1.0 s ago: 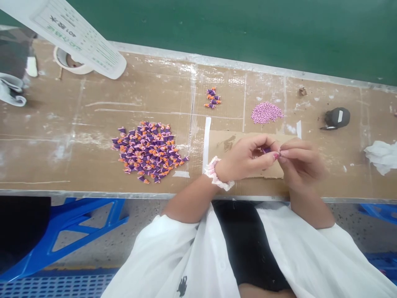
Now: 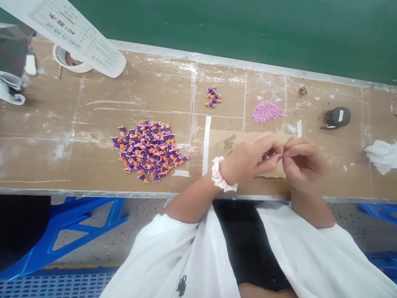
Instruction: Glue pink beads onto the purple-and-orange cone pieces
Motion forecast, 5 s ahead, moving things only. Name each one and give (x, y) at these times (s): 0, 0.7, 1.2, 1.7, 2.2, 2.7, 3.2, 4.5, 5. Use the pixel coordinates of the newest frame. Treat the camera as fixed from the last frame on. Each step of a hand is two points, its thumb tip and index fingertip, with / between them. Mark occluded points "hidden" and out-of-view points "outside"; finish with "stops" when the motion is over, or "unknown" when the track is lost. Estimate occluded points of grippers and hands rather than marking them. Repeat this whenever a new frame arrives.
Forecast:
thin applicator stick: (285, 154) (284, 153) (264, 155) (262, 158) (276, 151) (279, 149) (277, 151) (270, 121) (269, 122)
purple-and-orange cone piece: (278, 153) (279, 153) (259, 121) (259, 120) (268, 135) (271, 142) (269, 144) hidden hidden
left hand: (279, 156)/(277, 161) (280, 155)/(278, 156) (262, 124)/(263, 107) (263, 124)/(259, 119) (277, 137)/(271, 130) (283, 144)/(274, 143) (283, 148)/(272, 145) (246, 109)/(248, 103) (246, 118)/(252, 118)
right hand: (280, 156)/(286, 162) (282, 154)/(288, 159) (267, 159)/(271, 164) (264, 161)/(269, 165) (279, 151)/(282, 157) (281, 149)/(284, 156) (279, 151)/(282, 158) (271, 124)/(269, 125) (271, 125)/(270, 124)

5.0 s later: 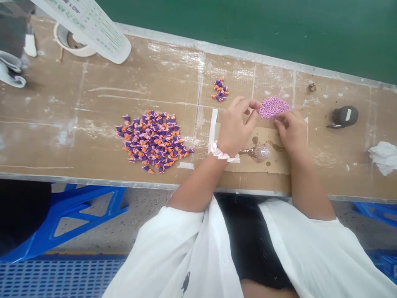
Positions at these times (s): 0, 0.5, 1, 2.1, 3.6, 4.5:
thin applicator stick: (275, 118) (281, 116) (286, 138) (290, 141) (269, 153) (273, 149)
purple-and-orange cone piece: (257, 109) (259, 111) (281, 137) (286, 140) (271, 115) hidden
left hand: (255, 112)/(261, 112) (261, 113)/(263, 113) (297, 140)/(283, 142) (297, 141)/(285, 144) (271, 116)/(270, 121) (177, 132)/(171, 131)
right hand: (277, 122)/(276, 121) (281, 117)/(281, 119) (285, 139)/(286, 140) (286, 141)/(291, 144) (272, 154)/(276, 160) (278, 151)/(282, 157)

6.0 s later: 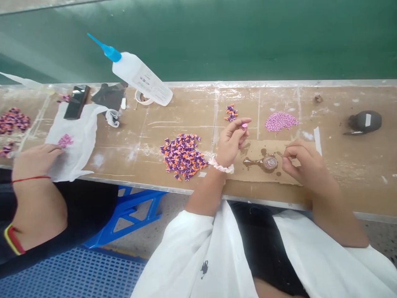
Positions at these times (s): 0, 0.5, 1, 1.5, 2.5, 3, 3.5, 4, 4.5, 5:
thin applicator stick: (281, 156) (280, 154) (280, 156) (278, 157) (281, 131) (283, 131) (285, 130) (283, 131) hidden hidden
purple-and-orange cone piece: (245, 126) (268, 145) (273, 154) (271, 154) (234, 114) hidden hidden hidden hidden hidden
purple-and-orange cone piece: hidden hidden hidden hidden hidden (242, 121) (254, 128) (260, 133) (270, 148) (276, 154)
left hand: (246, 127)/(250, 123) (269, 142)/(270, 140) (281, 150)/(274, 157) (280, 154)/(271, 159) (242, 113)/(239, 108) (245, 122)/(246, 122) (252, 130)/(257, 130) (257, 136)/(263, 135) (273, 149)/(275, 149) (274, 155)/(277, 159)
right hand: (284, 157)/(286, 162) (283, 157)/(287, 161) (279, 158)/(283, 163) (279, 159)/(280, 164) (283, 134)/(280, 133) (286, 135)/(284, 133) (287, 131)/(286, 132) (285, 134)/(284, 135) (286, 143)/(287, 144) (277, 157)/(287, 149)

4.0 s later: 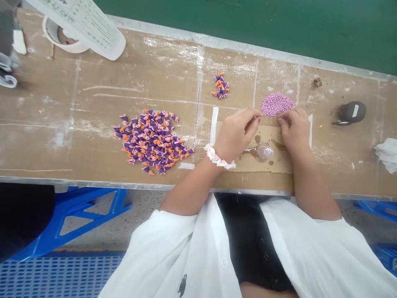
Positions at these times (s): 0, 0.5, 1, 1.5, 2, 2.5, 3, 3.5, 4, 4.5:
thin applicator stick: (277, 117) hidden hidden hidden hidden hidden (278, 147) hidden hidden hidden
purple-and-orange cone piece: (259, 118) (272, 137) (280, 144) (282, 148) (284, 148) (284, 150) (267, 125) (281, 148) (282, 146) (282, 150)
left hand: (256, 120)/(261, 120) (276, 138)/(276, 138) (278, 146)/(280, 149) (283, 151)/(278, 152) (287, 150)/(282, 150) (284, 152)/(282, 154) (267, 126)/(266, 130) (280, 151)/(279, 153) (282, 147)/(278, 151) (282, 151)/(279, 154)
right hand: (279, 120)/(279, 122) (292, 131)/(292, 133) (282, 148)/(296, 139) (286, 149)/(290, 145) (284, 151)/(288, 152) (286, 152)/(289, 154) (279, 154)/(284, 157) (279, 153)/(287, 155) (281, 150)/(284, 152) (283, 151)/(288, 156)

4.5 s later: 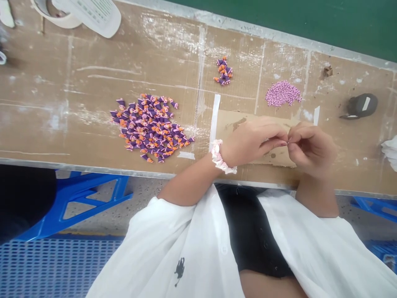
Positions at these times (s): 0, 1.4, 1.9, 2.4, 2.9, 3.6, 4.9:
thin applicator stick: hidden (279, 140) (279, 141) (291, 141) (290, 139) (288, 140) (296, 127)
purple-and-orange cone piece: hidden hidden hidden (255, 110) (283, 141) (283, 143) (228, 74)
left hand: (286, 142)/(282, 146) (198, 91)/(193, 95) (181, 105)/(169, 110) (262, 107)/(250, 112) (297, 140)/(280, 142) (294, 144)/(280, 143) (230, 75)/(229, 72)
right hand: (286, 143)/(292, 148) (283, 144)/(287, 146) (285, 146)/(288, 150) (292, 145)/(299, 150) (290, 146)/(296, 150) (283, 147)/(288, 151) (298, 130)/(300, 131)

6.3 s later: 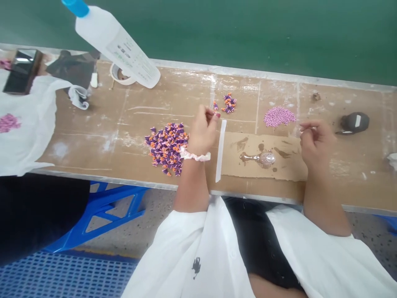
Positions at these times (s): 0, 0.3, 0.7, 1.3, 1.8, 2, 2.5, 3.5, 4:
thin applicator stick: (299, 127) (293, 124) (285, 125) (287, 125) (286, 133) (285, 137) (283, 152) (288, 158) (288, 158)
purple-and-orange cone piece: hidden (246, 121) (247, 123) (251, 124) (269, 139) (276, 147) (278, 151) (281, 156) (282, 156)
left hand: (218, 116)/(214, 117) (253, 123)/(242, 121) (253, 125)/(249, 124) (257, 126)/(252, 124) (275, 142)/(271, 140) (283, 149)/(280, 147) (286, 154)/(281, 155) (285, 159)/(281, 159) (281, 160)/(282, 161)
right hand: (305, 132)/(297, 128) (294, 129)/(294, 122) (287, 130)/(286, 129) (289, 129)/(289, 130) (297, 131)/(297, 134) (292, 147)/(292, 147) (280, 154)/(282, 155) (281, 159)/(286, 160) (282, 159)/(288, 162)

